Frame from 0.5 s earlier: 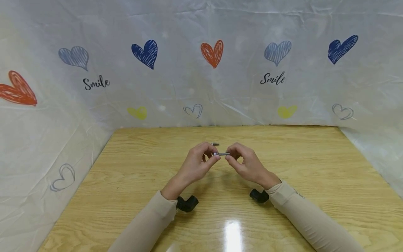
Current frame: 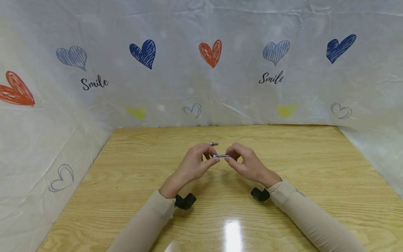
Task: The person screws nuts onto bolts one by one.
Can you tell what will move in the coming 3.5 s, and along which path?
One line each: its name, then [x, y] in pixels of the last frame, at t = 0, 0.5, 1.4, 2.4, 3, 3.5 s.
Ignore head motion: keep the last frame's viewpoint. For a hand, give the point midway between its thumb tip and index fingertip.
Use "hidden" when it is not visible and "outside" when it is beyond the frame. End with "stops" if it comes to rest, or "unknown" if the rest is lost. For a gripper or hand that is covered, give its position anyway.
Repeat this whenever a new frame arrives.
silver bolt with nut: [221, 156] [220, 153] [216, 147] stops
left hand: [206, 157] [204, 154] [202, 149] [199, 149] stops
right hand: [213, 156] [212, 154] [209, 147] stops

